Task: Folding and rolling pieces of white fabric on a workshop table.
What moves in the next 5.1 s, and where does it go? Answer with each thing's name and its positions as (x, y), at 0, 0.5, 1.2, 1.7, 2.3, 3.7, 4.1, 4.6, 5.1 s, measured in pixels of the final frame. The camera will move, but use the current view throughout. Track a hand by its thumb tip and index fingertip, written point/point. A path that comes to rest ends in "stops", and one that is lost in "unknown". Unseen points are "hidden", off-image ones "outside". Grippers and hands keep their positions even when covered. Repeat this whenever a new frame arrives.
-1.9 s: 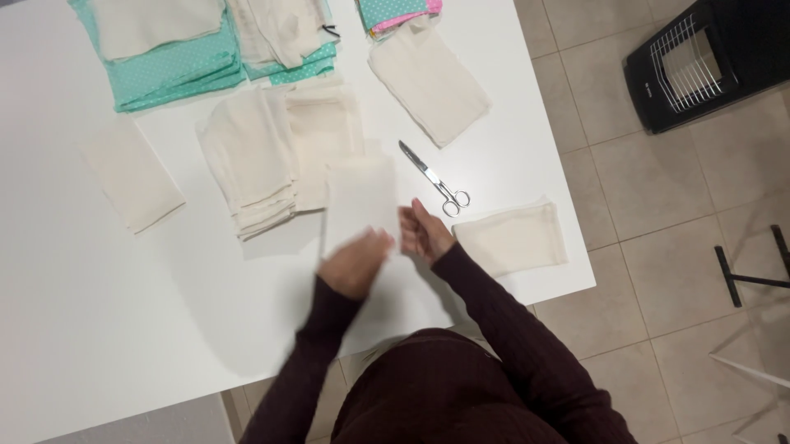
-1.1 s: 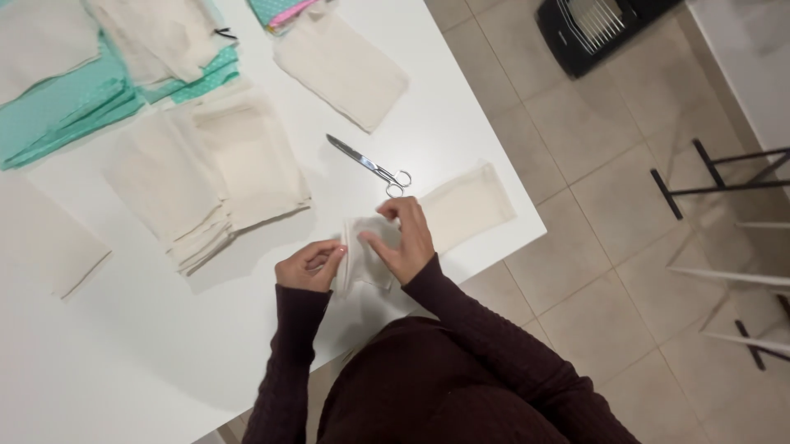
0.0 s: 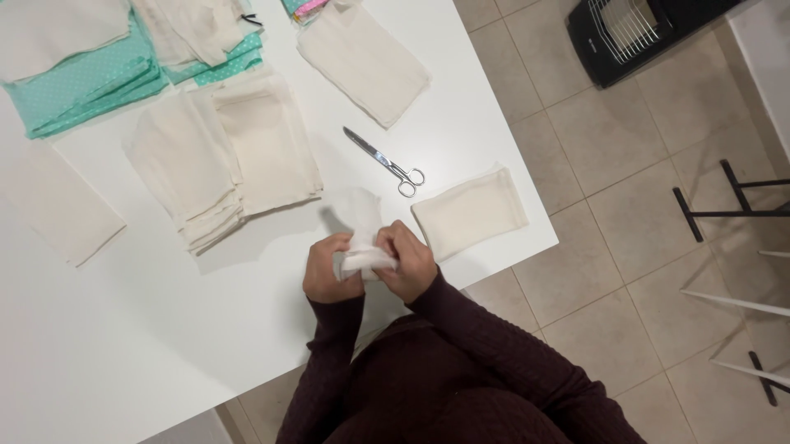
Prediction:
white fabric pouch: (364, 244) (362, 261) (362, 267) (358, 273) (377, 264) (371, 271) (387, 279) (397, 285) (385, 279)
left hand: (354, 243)/(348, 246) (364, 263)/(355, 260) (355, 252)/(347, 264) (366, 249)/(345, 238) (359, 275)/(369, 268) (325, 256)/(358, 238) (336, 263)/(373, 250) (358, 275)/(374, 252) (356, 276)/(357, 258)
right hand: (371, 250)/(374, 245) (366, 249)/(365, 239) (363, 253)/(369, 242) (359, 259)/(371, 274) (379, 255)/(370, 236) (405, 250)/(375, 284) (427, 265)/(387, 294) (430, 245)/(404, 304) (421, 269)/(392, 273)

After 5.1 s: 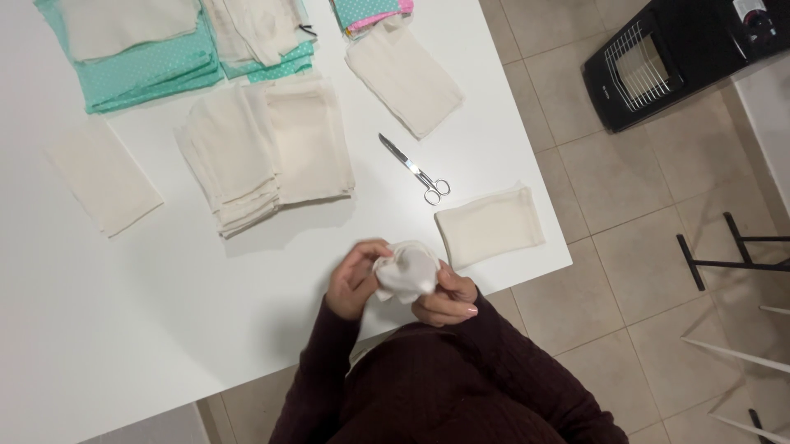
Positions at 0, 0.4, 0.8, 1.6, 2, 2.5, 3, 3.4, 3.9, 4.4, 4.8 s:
white fabric pouch: (407, 271) (396, 259) (397, 254) (380, 260) (380, 252) (380, 258) (383, 265) (394, 260) (397, 265) (410, 277) (406, 284)
left hand: (378, 268)/(379, 251) (380, 254)/(377, 253) (358, 267)/(355, 264) (307, 265)/(309, 260) (352, 289)/(360, 291) (380, 269)/(382, 244) (372, 261)/(368, 246) (388, 244)/(393, 236) (373, 282)/(364, 278) (374, 278)/(380, 280) (403, 302)/(398, 262)
right hand: (444, 264)/(418, 263) (407, 254)/(409, 275) (429, 238)/(403, 224) (435, 239)/(430, 238) (438, 256)/(433, 253) (397, 253)/(413, 241) (406, 244)/(403, 249) (395, 276)/(400, 275) (416, 279)/(419, 272) (414, 290)/(433, 284) (450, 251)/(458, 246)

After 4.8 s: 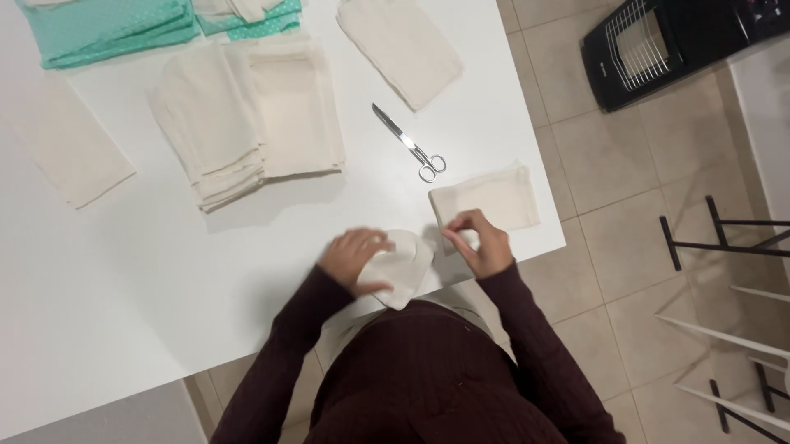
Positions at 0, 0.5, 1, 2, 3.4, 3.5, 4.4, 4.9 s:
white fabric pouch: (397, 264) (397, 249) (398, 258) (357, 225) (495, 193) (496, 187) (494, 181) (493, 175)
left hand: (394, 283)/(390, 242) (382, 273)/(384, 268) (394, 270)/(396, 245) (411, 279)/(416, 262) (443, 181)/(433, 185) (440, 181)/(431, 188) (477, 232)/(488, 205) (475, 226)/(479, 207)
right hand: (444, 231)/(453, 226) (438, 289)/(443, 289) (414, 264)/(425, 257) (418, 232)/(425, 216) (523, 167)/(535, 171) (516, 165)/(529, 169) (498, 160)/(505, 153) (459, 169)/(464, 166)

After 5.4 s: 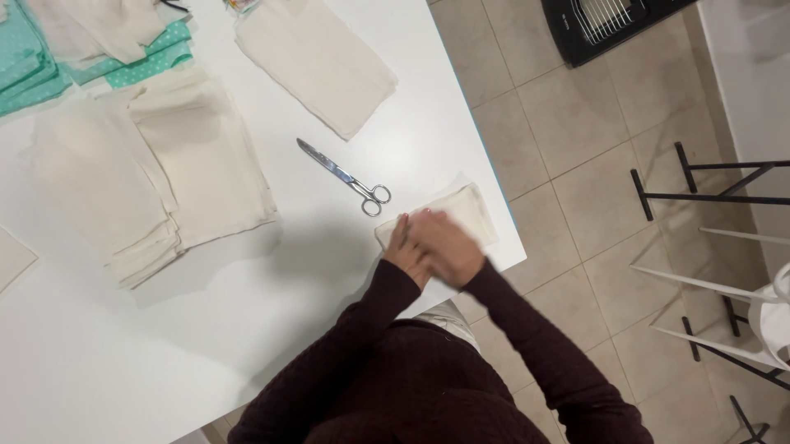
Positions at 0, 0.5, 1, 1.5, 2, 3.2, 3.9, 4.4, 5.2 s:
white fabric pouch: (437, 227) (436, 240) (426, 268) stops
white fabric pouch: (204, 164) (204, 164) (215, 182) (284, 295) (291, 311) (289, 321) (293, 307) stops
metal scissors: (348, 179) (348, 179) (348, 179) (348, 179) (348, 179) (348, 179) (346, 162) (372, 298) (388, 359)
left hand: (441, 261)/(443, 239) (428, 254)/(425, 224) (239, 243)/(236, 235) (234, 318)/(245, 310) (288, 325)/(286, 322) (348, 314)/(345, 317) (341, 317)/(340, 319) (344, 306)/(341, 307) (350, 309)/(346, 308)
right hand: (427, 238)/(419, 219) (425, 237)/(424, 197) (381, 262)/(377, 219) (315, 249)/(310, 213) (354, 279)/(349, 265) (364, 317)/(381, 326) (371, 183)/(377, 163) (395, 298)/(394, 289) (418, 349)/(409, 365)

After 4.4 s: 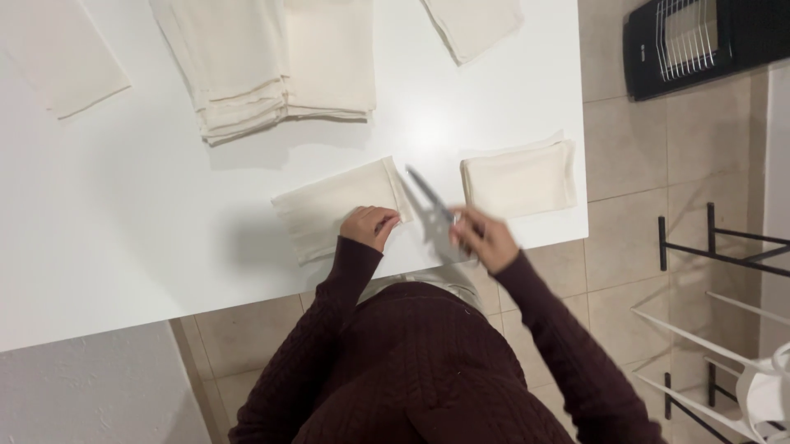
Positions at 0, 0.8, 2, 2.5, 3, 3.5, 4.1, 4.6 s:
white fabric pouch: (341, 210) (342, 214) (356, 221) (338, 216) (339, 211) (359, 199) (368, 184) (378, 183)
metal scissors: (441, 211) (427, 282) (542, 98) (522, 77) (541, 78) stops
left hand: (399, 219)/(395, 219) (399, 227)/(396, 224) (135, 189)/(110, 169) (409, 194)/(381, 190) (388, 197)/(383, 199) (375, 203)/(372, 190) (378, 189)/(377, 195) (369, 185)/(374, 201)
right hand: (452, 227)/(451, 220) (447, 288)/(430, 304) (551, 131)/(551, 99) (530, 126)/(532, 103) (388, 195)/(395, 183) (384, 199)/(384, 170) (391, 196)/(387, 196) (392, 193)/(388, 191)

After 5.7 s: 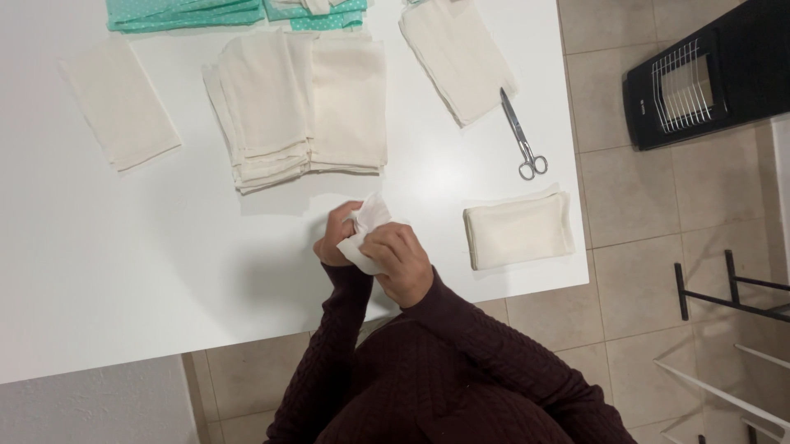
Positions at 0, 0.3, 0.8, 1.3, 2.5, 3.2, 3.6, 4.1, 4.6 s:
white fabric pouch: (367, 236) (364, 242) (365, 246) (416, 241) (410, 250) (410, 248) (416, 256) (427, 279) (411, 252)
left hand: (366, 219)/(359, 211) (360, 211)/(360, 228) (362, 219)/(359, 210) (412, 270)/(408, 262) (372, 241)/(404, 232) (371, 250)/(402, 243) (370, 240)/(399, 268) (380, 264)/(408, 236) (420, 274)/(409, 252)
right hand: (361, 252)/(360, 247) (355, 257)/(356, 257) (370, 248)/(367, 250) (414, 206)/(423, 205) (450, 264)/(427, 252) (453, 240)/(429, 253) (457, 240)/(440, 273) (474, 289)/(401, 257) (447, 250)/(412, 251)

